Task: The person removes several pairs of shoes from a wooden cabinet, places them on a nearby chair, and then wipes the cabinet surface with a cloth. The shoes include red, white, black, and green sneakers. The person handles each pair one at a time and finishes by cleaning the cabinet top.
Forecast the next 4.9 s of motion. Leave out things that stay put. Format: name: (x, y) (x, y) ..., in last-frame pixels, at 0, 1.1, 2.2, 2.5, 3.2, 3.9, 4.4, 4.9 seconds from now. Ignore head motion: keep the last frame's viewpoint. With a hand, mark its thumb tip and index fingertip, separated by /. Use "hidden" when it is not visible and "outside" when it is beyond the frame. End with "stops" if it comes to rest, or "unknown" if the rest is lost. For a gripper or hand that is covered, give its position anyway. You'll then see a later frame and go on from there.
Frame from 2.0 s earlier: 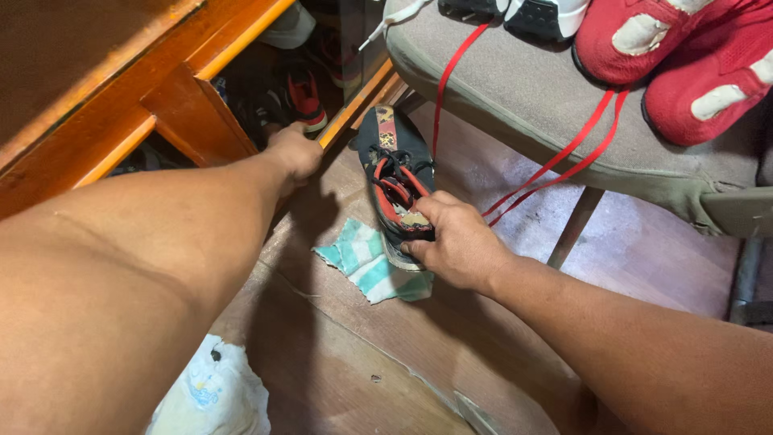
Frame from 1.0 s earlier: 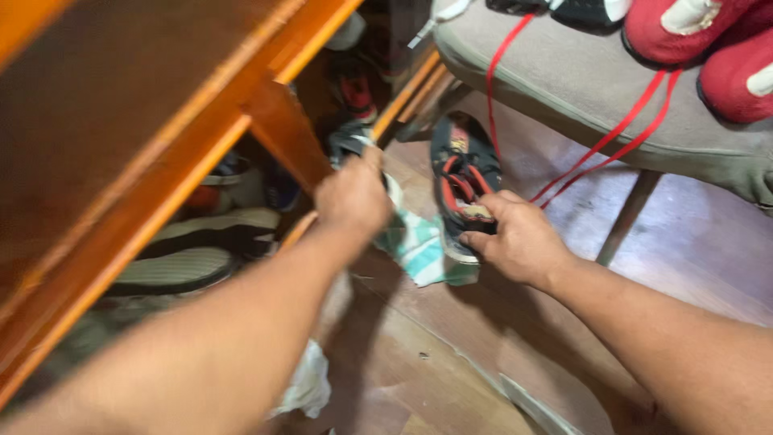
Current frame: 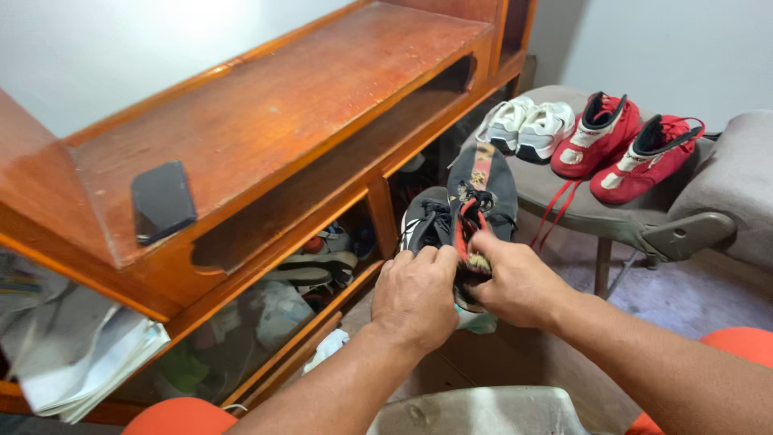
black sneaker with red lining: (481, 208) (530, 205) outside outside outside outside outside outside
black sneaker with white side stripe: (428, 230) (458, 200) (705, 151) (724, 155) (761, 161) stops
left hand: (440, 297)/(447, 271) (477, 257)/(488, 217) (543, 266)/(535, 206) (529, 278)/(517, 220) (509, 288)/(495, 233) (428, 334)/(408, 281) (415, 349)/(395, 307) (413, 360)/(392, 317)
right hand: (464, 287)/(469, 259) (479, 270)/(476, 247) (722, 205)/(733, 172) (727, 192)/(755, 155) outside (538, 259)/(552, 216) (505, 285)/(523, 249) (526, 301)/(543, 263)

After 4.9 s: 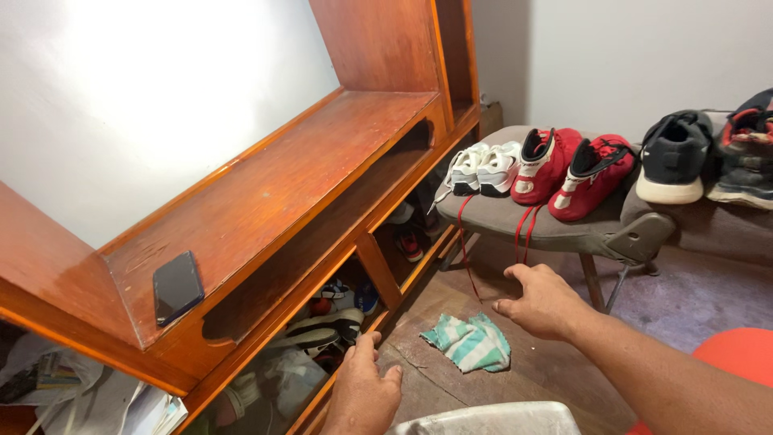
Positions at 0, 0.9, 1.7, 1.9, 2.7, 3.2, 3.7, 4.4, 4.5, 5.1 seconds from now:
black sneaker with white heel tab: (329, 321) (329, 321) (329, 321) (329, 321) (329, 321) (341, 317) (380, 318) (424, 315) (429, 317) (410, 339)
left hand: (397, 370)/(378, 337) (391, 340)/(371, 312) (411, 298)/(399, 287) (417, 298)/(406, 288) (376, 328)/(369, 325) (358, 323)/(361, 325) (398, 339)/(395, 333) (414, 315)/(384, 299) (422, 323)/(400, 321) (420, 362)/(406, 346)
right hand: (497, 308)/(509, 273) (480, 307)/(485, 267) (457, 272)/(460, 251) (458, 297)/(464, 279) (430, 309)/(432, 290) (436, 325)/(437, 308) (417, 316)/(428, 305) (441, 315)/(435, 316) (446, 316)/(438, 320) (429, 349)/(415, 324)

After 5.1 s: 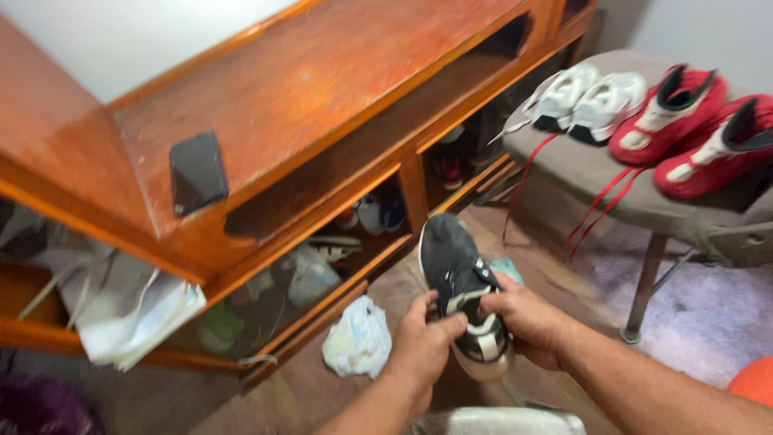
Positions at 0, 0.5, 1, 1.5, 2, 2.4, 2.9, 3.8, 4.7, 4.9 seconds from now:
black sneaker with white heel tab: (463, 290) (454, 291) (459, 280) (447, 275) (438, 268) (433, 259) (458, 268) (431, 284) (458, 283) (465, 297)
sliding glass cabinet door: (266, 296) (266, 296) (281, 290) (285, 289) (354, 227) (340, 239) (354, 227) (344, 242) (350, 231) (350, 231)
left hand: (465, 315)/(444, 289) (411, 319)/(404, 304) (277, 280)/(250, 284) (281, 275)/(270, 276) (349, 234)/(343, 228) (301, 268)/(283, 268) (335, 241)/(312, 238) (293, 281)/(272, 276) (321, 347)/(306, 330) (296, 374)/(290, 359)
right hand: (477, 303)/(461, 269) (470, 308)/(452, 285) (474, 297)/(461, 276) (477, 295)/(465, 276) (467, 282)/(454, 263) (459, 271)/(448, 253) (482, 281)/(471, 263) (458, 292)/(447, 275) (475, 293)/(460, 271) (476, 298)/(462, 275)

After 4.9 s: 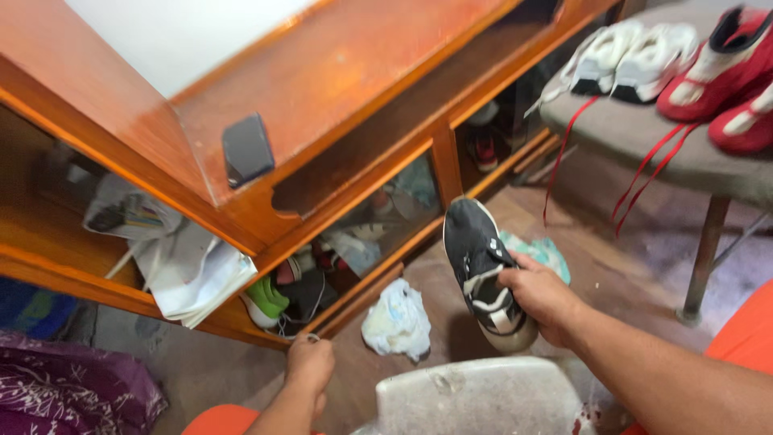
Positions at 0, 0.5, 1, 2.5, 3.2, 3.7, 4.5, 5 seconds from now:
black sneaker with white heel tab: (487, 273) (499, 280) (440, 285) (388, 317) (383, 302) (390, 299) (394, 297) (408, 311)
lime green sneaker: (265, 301) (265, 301) (265, 301) (265, 301) (265, 301) (268, 299) (272, 297) (326, 307)
left hand: (327, 347)/(322, 334) (327, 355)/(309, 337) (305, 357)/(300, 342) (282, 340)/(273, 329) (304, 329)/(295, 309) (290, 309)/(289, 287) (310, 310)/(311, 299) (376, 342)/(362, 307)
right hand: (499, 279)/(486, 258) (517, 294)/(497, 271) (464, 292)/(447, 274) (411, 310)/(402, 324) (404, 297)/(393, 307) (408, 292)/(402, 307) (419, 296)/(412, 304) (423, 298)/(422, 300)

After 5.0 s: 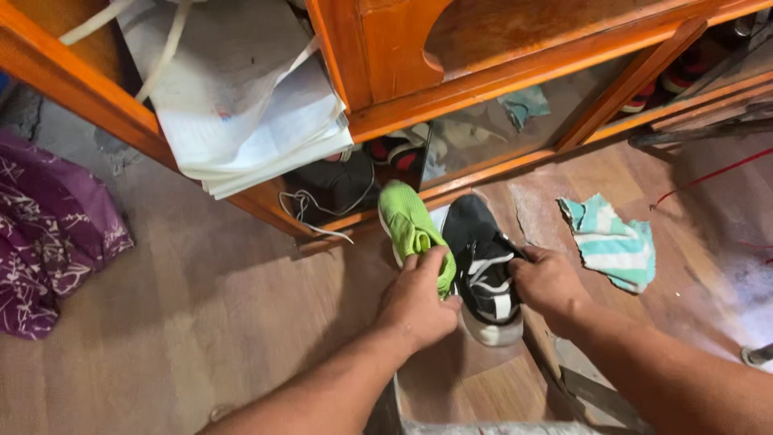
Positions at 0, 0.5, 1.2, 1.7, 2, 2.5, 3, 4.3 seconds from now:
black sneaker with white heel tab: (483, 266) (491, 266) (465, 254) (510, 313) (485, 321) (494, 299) (499, 294) (501, 297)
lime green sneaker: (414, 236) (416, 239) (406, 254) (444, 279) (455, 252) (452, 244) (458, 241) (471, 234)
left hand: (453, 301)/(442, 247) (476, 319)/(481, 254) (462, 310)/(462, 283) (449, 305)/(449, 269) (446, 293)/(450, 254) (349, 234)/(329, 219) (351, 227)/(336, 242) (348, 225)/(349, 226)
right hand: (514, 260)/(505, 260) (514, 264)/(508, 238) (478, 312)/(468, 259) (494, 326)/(459, 249) (474, 318)/(461, 288) (481, 302)/(474, 266) (492, 306)/(478, 273) (503, 298)/(495, 264)

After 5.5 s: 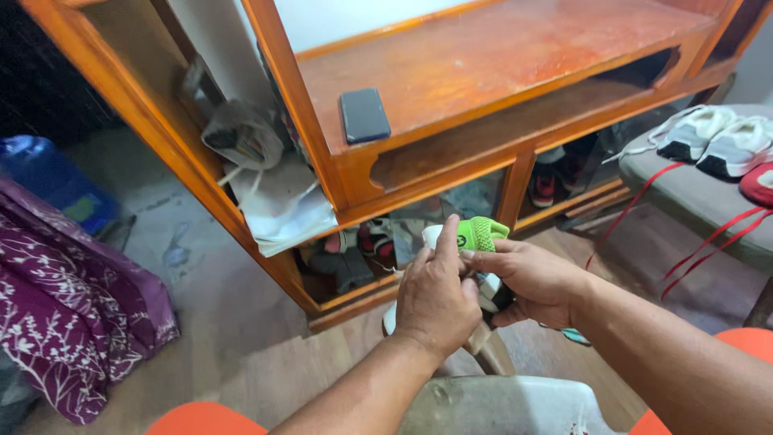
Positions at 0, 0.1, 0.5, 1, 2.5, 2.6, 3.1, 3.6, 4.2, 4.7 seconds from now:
black sneaker with white heel tab: (493, 292) (493, 298) (496, 278) (614, 263) outside outside outside outside stops
lime green sneaker: (473, 237) (476, 240) (483, 214) (622, 188) outside outside outside outside stops
loose white shoelace: (465, 275) (473, 285) (498, 262) (530, 214) (666, 100) (626, 162) (648, 155) (693, 143) (699, 129) (688, 142)
left hand: (467, 281)/(449, 216) (479, 288)/(454, 220) (421, 243)/(406, 189) (495, 228)/(489, 234) (608, 146)/(613, 152) (608, 148)/(612, 157) (613, 164)/(616, 168) (653, 189)/(647, 156) (561, 197)/(557, 206) (664, 137)/(662, 150)
right hand: (460, 252)/(452, 264) (462, 252)/(455, 260) (481, 234)/(479, 242) (611, 221)/(602, 218) outside outside outside (770, 145)/outside outside (761, 134)/(742, 120)

